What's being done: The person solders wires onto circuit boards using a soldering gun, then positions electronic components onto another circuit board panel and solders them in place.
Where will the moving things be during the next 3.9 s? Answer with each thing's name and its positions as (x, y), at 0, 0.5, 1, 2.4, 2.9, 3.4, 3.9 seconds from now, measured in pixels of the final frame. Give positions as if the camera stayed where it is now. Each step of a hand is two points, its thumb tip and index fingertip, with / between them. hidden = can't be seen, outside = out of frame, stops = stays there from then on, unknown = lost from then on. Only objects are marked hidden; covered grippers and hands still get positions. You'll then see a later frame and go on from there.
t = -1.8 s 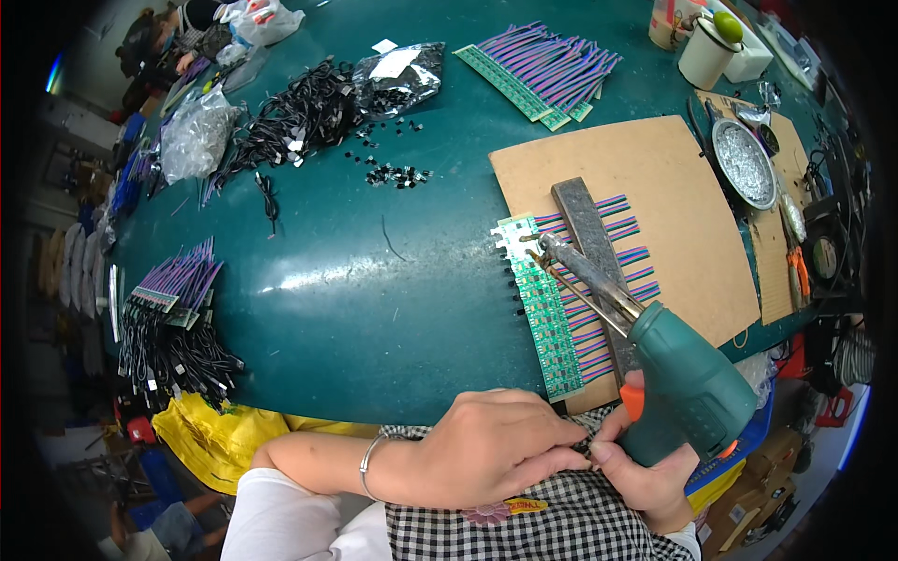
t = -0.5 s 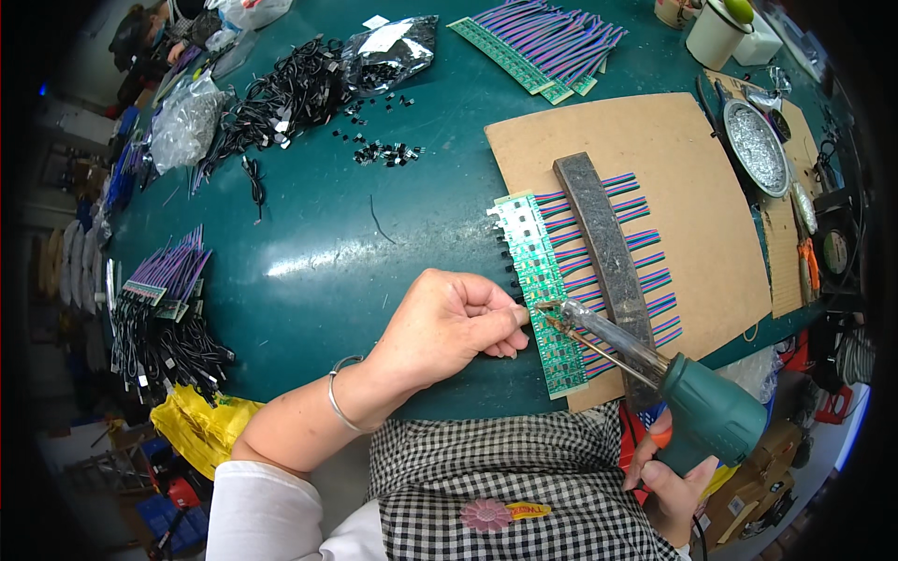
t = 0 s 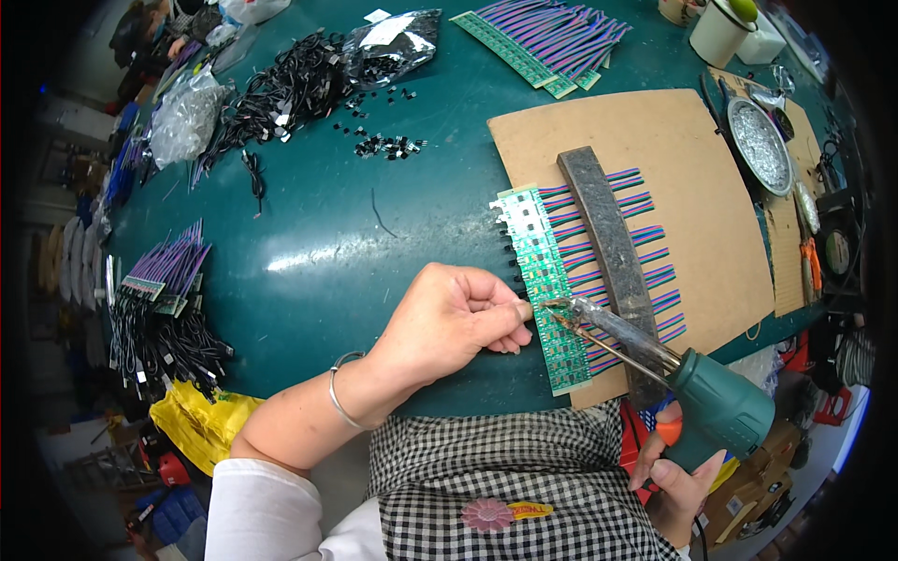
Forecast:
green soldering gun: (704, 393) (710, 393) (762, 374) (803, 317) (723, 326) (735, 339) (732, 379)
small black electronic component: hidden hidden hidden hidden hidden (621, 440) (536, 339)
left hand: (525, 308)/(523, 318) (526, 307)/(524, 317) (526, 306)/(524, 317) (389, 163)/(375, 161) (569, 415)/(585, 404) (601, 450)/(606, 435) (532, 333)/(529, 342)
right hand: (656, 460)/(673, 413) (662, 461)/(677, 424) (704, 448)/(712, 379) (768, 371)/(775, 321) (650, 428)/(677, 342) (634, 429)/(691, 342) (662, 447)/(700, 373)

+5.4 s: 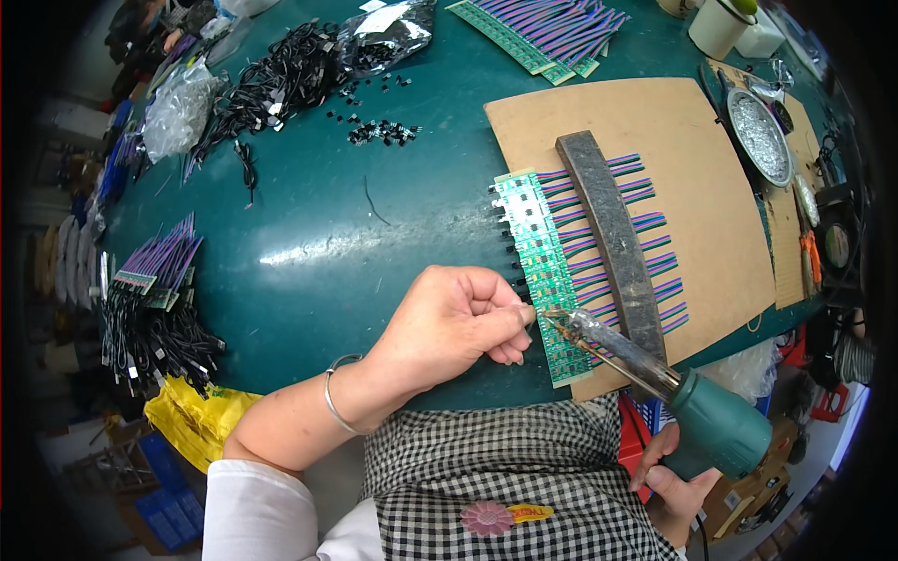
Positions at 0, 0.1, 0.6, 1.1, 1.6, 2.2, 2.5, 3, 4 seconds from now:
green soldering gun: (704, 412) (711, 409) (703, 407) (751, 387) (832, 244) (818, 307) (817, 313) (754, 347) (672, 356)
small black electronic component: hidden hidden (534, 312) (534, 311) (515, 311) hidden hidden hidden hidden
small black electronic component: hidden hidden hidden hidden hidden hidden (396, 141) (532, 333) (587, 444)
right hand: (650, 466)/(672, 431) (656, 469)/(676, 429) (647, 465)/(668, 438) (693, 459)/(708, 393) (805, 264)/(808, 241) (782, 361)/(786, 307) (779, 368)/(783, 314) (677, 436)/(724, 354) (590, 448)/(634, 374)

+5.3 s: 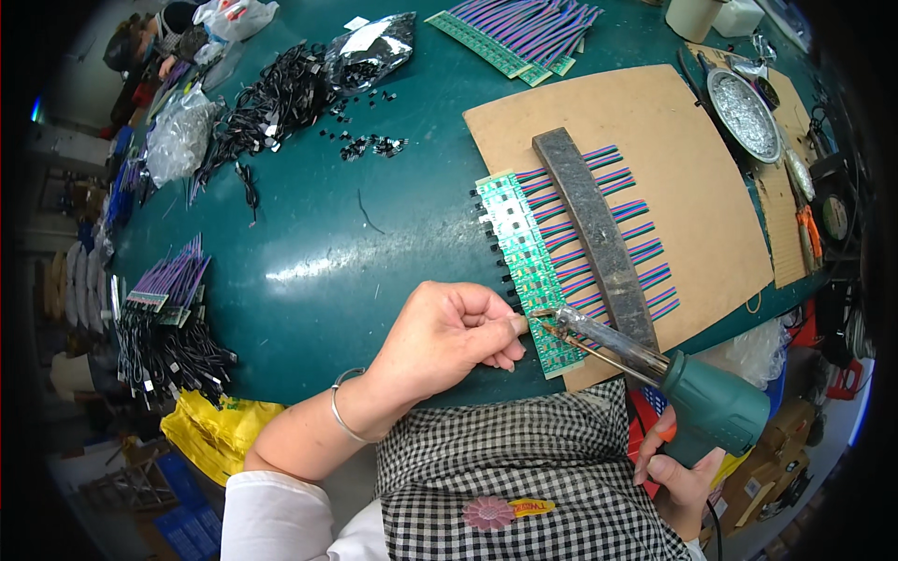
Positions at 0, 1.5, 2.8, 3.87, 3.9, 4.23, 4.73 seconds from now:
green soldering gun: (699, 393) (741, 385) (864, 294) (687, 357) (682, 358) (641, 356) (646, 351)
small black electronic component: hidden hidden (512, 315) (555, 411) (556, 412) (573, 436) (568, 431)
right hand: (655, 458)/(668, 418) (687, 455)/(701, 394) (817, 359)/(835, 288) (613, 436)/(651, 365) (603, 433)/(635, 368) (578, 437)/(585, 417) (586, 433)/(610, 370)

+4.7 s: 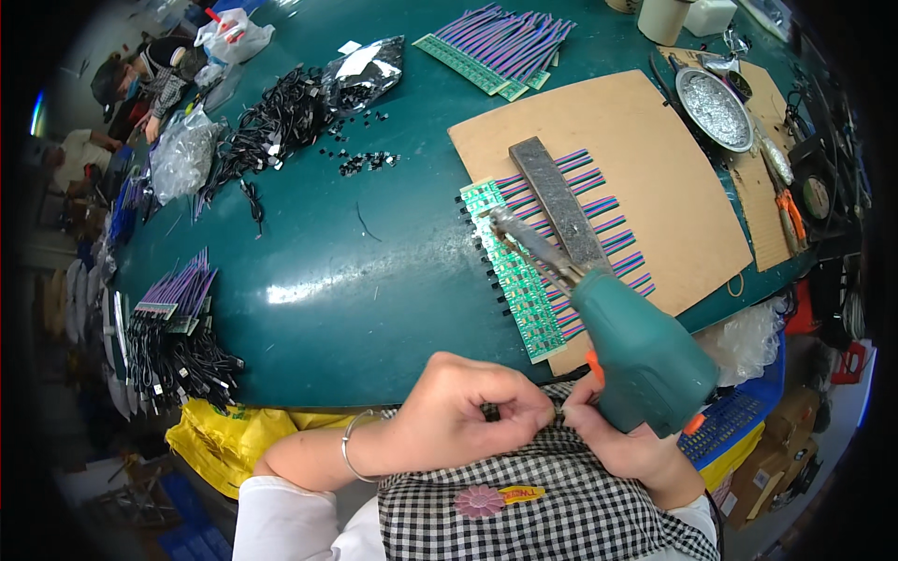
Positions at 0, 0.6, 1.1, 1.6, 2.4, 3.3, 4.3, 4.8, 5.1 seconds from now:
green soldering gun: (624, 334) (720, 382) (690, 387) (693, 383) (792, 307) (803, 255) (724, 296) (680, 294) (659, 314)
small black electronic component: (556, 412) (518, 327) (518, 325) (516, 326) (513, 327) hidden hidden hidden hidden
small black electronic component: hidden hidden hidden hidden hidden hidden (471, 263) (594, 381) (589, 404)
left hand: (533, 410)/(537, 403) (512, 325)/(509, 336) (512, 327)/(510, 338) unknown
right hand: (574, 416)/(590, 353) (680, 451)/(687, 388) (655, 450)/(660, 412) (657, 449)/(662, 410) (758, 382)/(752, 307) (775, 308)/(774, 262) (676, 387)/(685, 317) (595, 377)/(632, 321) (590, 397)/(630, 324)

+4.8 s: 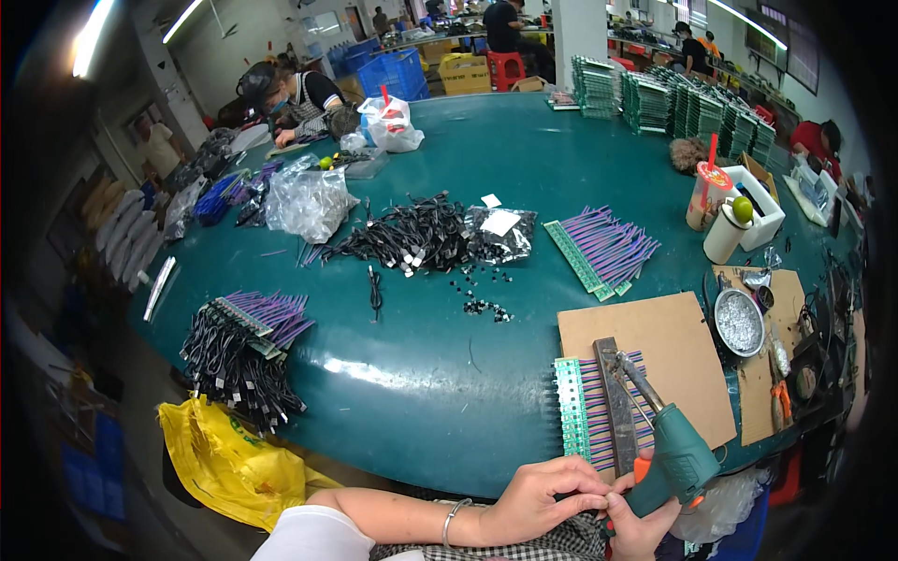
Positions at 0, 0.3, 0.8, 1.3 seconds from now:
green soldering gun: (676, 449) (659, 463) (696, 487) (682, 525)
small black electronic component: (609, 496) (598, 515) (556, 466) (559, 470)
left hand: (600, 502)/(606, 492) (590, 514)/(589, 507) (550, 465)/(550, 471) (554, 468)/(550, 476)
right hand: (609, 495)/(641, 463) (599, 513)/(638, 468) (648, 530)/(672, 490) outside/(662, 526)

